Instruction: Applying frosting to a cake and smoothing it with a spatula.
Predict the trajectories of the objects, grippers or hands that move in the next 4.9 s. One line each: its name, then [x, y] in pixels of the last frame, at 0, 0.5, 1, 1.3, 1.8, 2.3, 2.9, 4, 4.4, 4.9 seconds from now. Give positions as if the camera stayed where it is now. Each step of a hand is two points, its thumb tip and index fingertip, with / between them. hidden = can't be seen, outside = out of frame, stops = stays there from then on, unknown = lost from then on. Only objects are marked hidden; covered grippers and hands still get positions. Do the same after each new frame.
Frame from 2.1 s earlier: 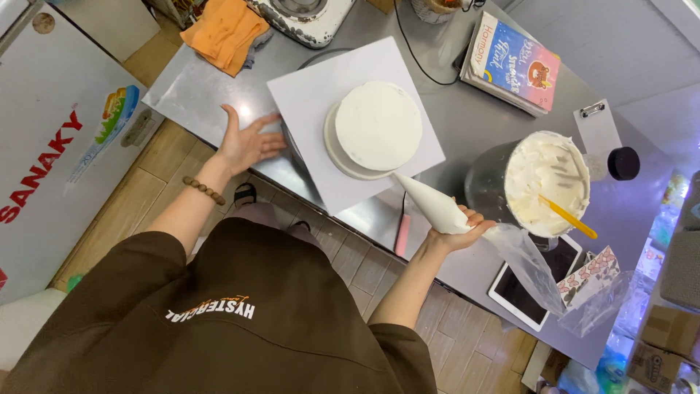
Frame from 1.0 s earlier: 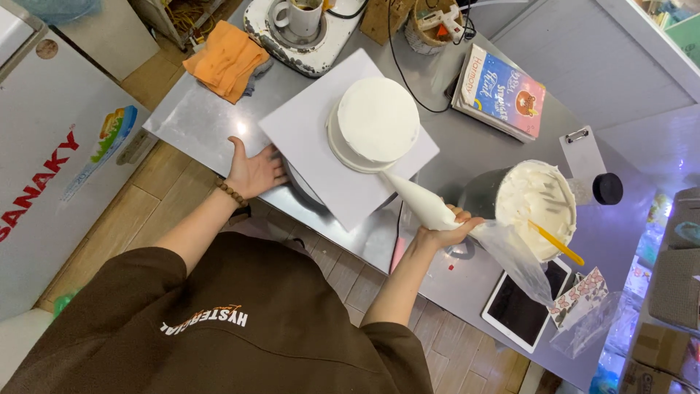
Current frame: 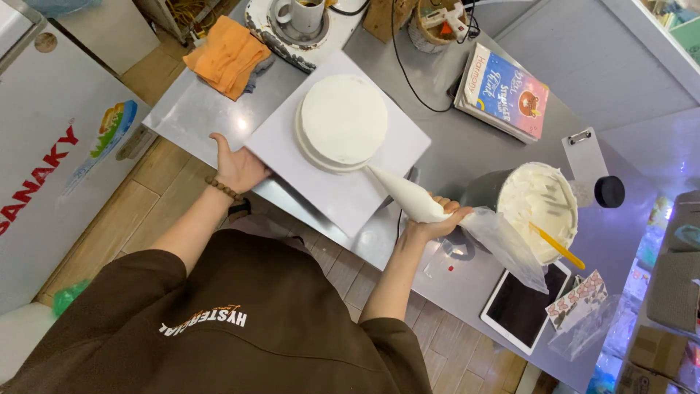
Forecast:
white frosted cake on square board and turntable: [341, 125] [377, 133] [340, 141] [349, 122] [379, 133] [342, 141] [364, 121] [333, 130] [343, 134] [337, 143]
clear plastic piping bag with white frosting: [429, 207] [447, 229] [432, 225] [431, 205] [449, 228] [433, 226] [444, 216] [445, 214] [429, 248] [402, 224]
left hand: [206, 131]/[271, 130] [214, 135]/[275, 138] [205, 134]/[275, 135] [188, 138]/[259, 135] [206, 136]/[269, 137] [212, 141]/[273, 142] [188, 152]/[253, 148] [219, 164]/[284, 166] [242, 172]/[301, 185] [251, 179]/[310, 192]
right hand: [474, 213]/[446, 217] [495, 240]/[466, 243] [485, 228]/[454, 235] [480, 210]/[451, 215] [503, 238]/[472, 241] [489, 229]/[458, 234] [497, 224]/[467, 226] [483, 240]/[467, 206] [463, 256]/[464, 245] [451, 230]/[420, 232]

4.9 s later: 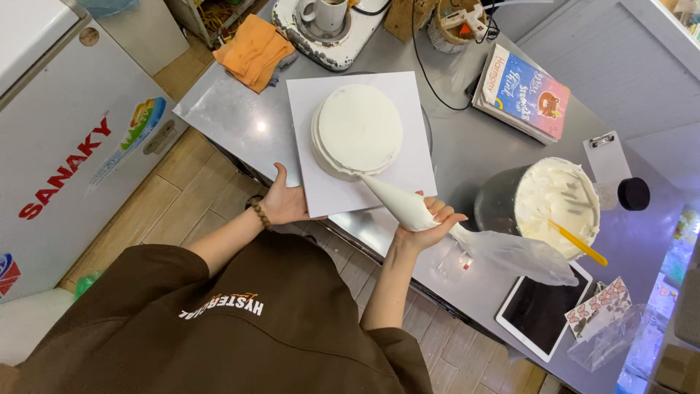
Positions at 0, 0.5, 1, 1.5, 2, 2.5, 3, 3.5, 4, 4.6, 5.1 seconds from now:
white frosted cake on square board and turntable: [358, 132] [358, 132] [364, 120] [390, 120] [388, 143] hidden hidden hidden hidden hidden [369, 125]
clear plastic piping bag with white frosting: [418, 213] [430, 214] [437, 201] [454, 204] [451, 229] [444, 228] [440, 199] [454, 200] [466, 225] [462, 222] [471, 204]
left hand: [272, 161]/[327, 180] [263, 156]/[317, 176] [226, 142]/[288, 141] [227, 145]/[290, 146] [228, 146]/[289, 148] unknown
right hand: [467, 222]/[436, 222] [479, 225]/[448, 224] [487, 210]/[457, 212] [504, 215]/[473, 218] [507, 234]/[475, 243] [501, 227]/[469, 239] [495, 196]/[464, 208] [509, 203]/[479, 212] [526, 231]/[493, 239] [523, 218]/[490, 231] [519, 223]/[491, 212]

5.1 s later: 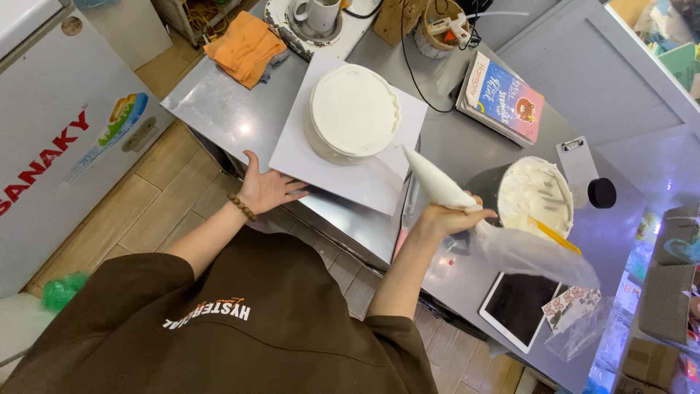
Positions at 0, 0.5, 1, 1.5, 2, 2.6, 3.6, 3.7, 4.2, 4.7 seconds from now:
white frosted cake on square board and turntable: [353, 116] [351, 104] [345, 104] [342, 97] [332, 76] [327, 67] stops
clear plastic piping bag with white frosting: [452, 196] [468, 199] [462, 181] [450, 85] [408, 29] [361, 75] [427, 61] [415, 47] [371, 87] [472, 126]
left hand: [240, 146]/[297, 154] [256, 144]/[311, 158] [251, 147]/[304, 159] [228, 118]/[282, 144] [226, 82]/[280, 119] [228, 65]/[279, 110] [228, 70]/[276, 113] [225, 69]/[275, 111] [229, 71]/[276, 114] [244, 66]/[285, 114]
right hand: [497, 215]/[471, 204] [510, 217]/[520, 190] [507, 183]/[483, 180] [488, 60]/[461, 82] outside/[406, 26] [384, 51]/[364, 80] [453, 35]/[435, 54] [441, 20]/[423, 40] [385, 65]/[371, 88] [492, 143]/[530, 116]

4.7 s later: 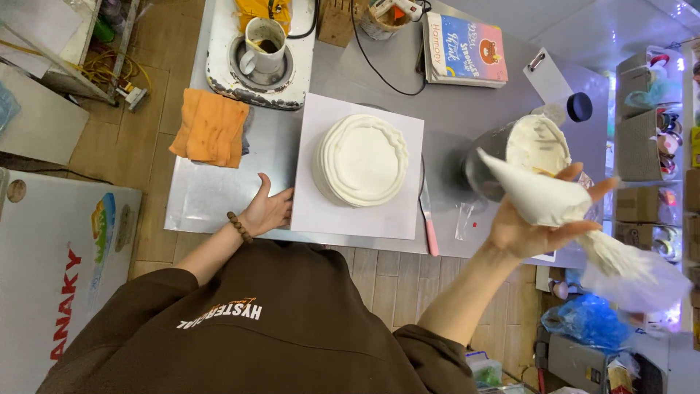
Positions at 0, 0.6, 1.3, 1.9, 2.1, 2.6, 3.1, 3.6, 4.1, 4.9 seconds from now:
clear plastic piping bag with white frosting: [552, 202] [433, 181] [423, 131] [446, 143] [429, 147] [432, 153] [501, 161] [440, 137] [420, 148] [452, 180]
right hand: [586, 224]/[607, 188] [461, 176]/[431, 189] [440, 124]/[415, 139] [461, 132]/[438, 147] [438, 142]/[421, 159] [442, 144]/[429, 164] [477, 153]/[504, 152] [439, 126]/[415, 142] [411, 142]/[395, 166] [451, 170]/[427, 189]

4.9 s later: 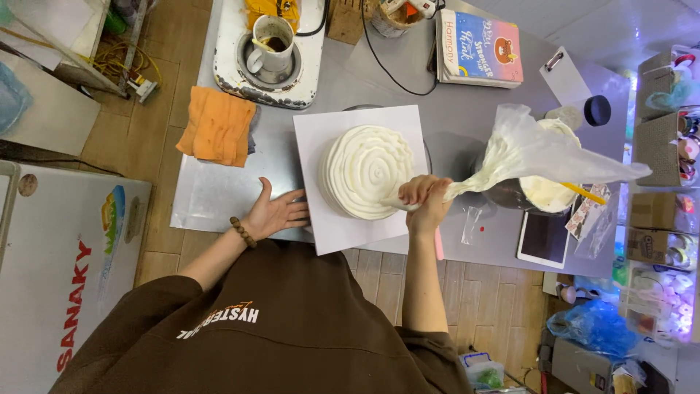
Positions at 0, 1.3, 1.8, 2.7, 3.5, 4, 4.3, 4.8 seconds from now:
white frosted cake on square board and turntable: [367, 173] [400, 197] [403, 196] [422, 221] [415, 208] [421, 194] [421, 191] [542, 334]
clear plastic piping bag with white frosting: [455, 189] [574, 262] [562, 231] [543, 259] [440, 194] [460, 182] [498, 213] [529, 227]
left hand: [261, 175]/[309, 191] [281, 208]/[323, 202] [285, 239]/[324, 214] [394, 264]/[371, 247] [394, 275]/[381, 252] [367, 258]/[354, 244] [357, 252]/[341, 232] [537, 257]/[551, 223]
right hand: [454, 179]/[429, 197] [564, 255]/[540, 231] [536, 221]/[513, 224] [536, 248]/[504, 239] [449, 179]/[426, 192] [471, 170]/[445, 176] [485, 206]/[452, 198] [461, 230]/[480, 209]

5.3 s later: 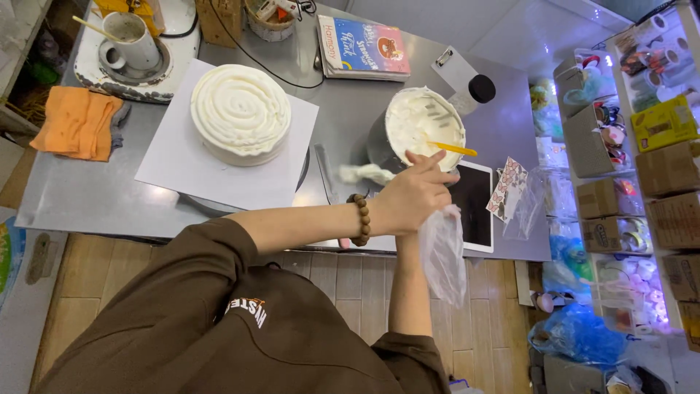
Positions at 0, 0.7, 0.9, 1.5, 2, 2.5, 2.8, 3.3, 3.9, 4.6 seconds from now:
clear plastic piping bag with white frosting: [421, 206] [437, 194] [436, 191] [435, 199] [431, 199] [434, 194] [437, 186] [441, 203] [425, 196] [215, 142]
left hand: [434, 204]/[441, 193] [462, 252]/[435, 236] [461, 242]/[434, 228] [460, 257]/[432, 247] [450, 255]/[450, 252] [456, 254]/[452, 248] [455, 245]/[452, 234] [459, 266]/[453, 253] [440, 249]/[440, 238] [230, 200]/[232, 197]
right hand: [416, 179]/[430, 165] [438, 132]/[442, 113] [441, 132]/[445, 112] [446, 128]/[451, 107] [439, 125]/[444, 106] [445, 111]/[456, 89] [419, 135]/[460, 104] [441, 129]/[449, 129] [409, 155]/[434, 134] [356, 177]/[379, 151]

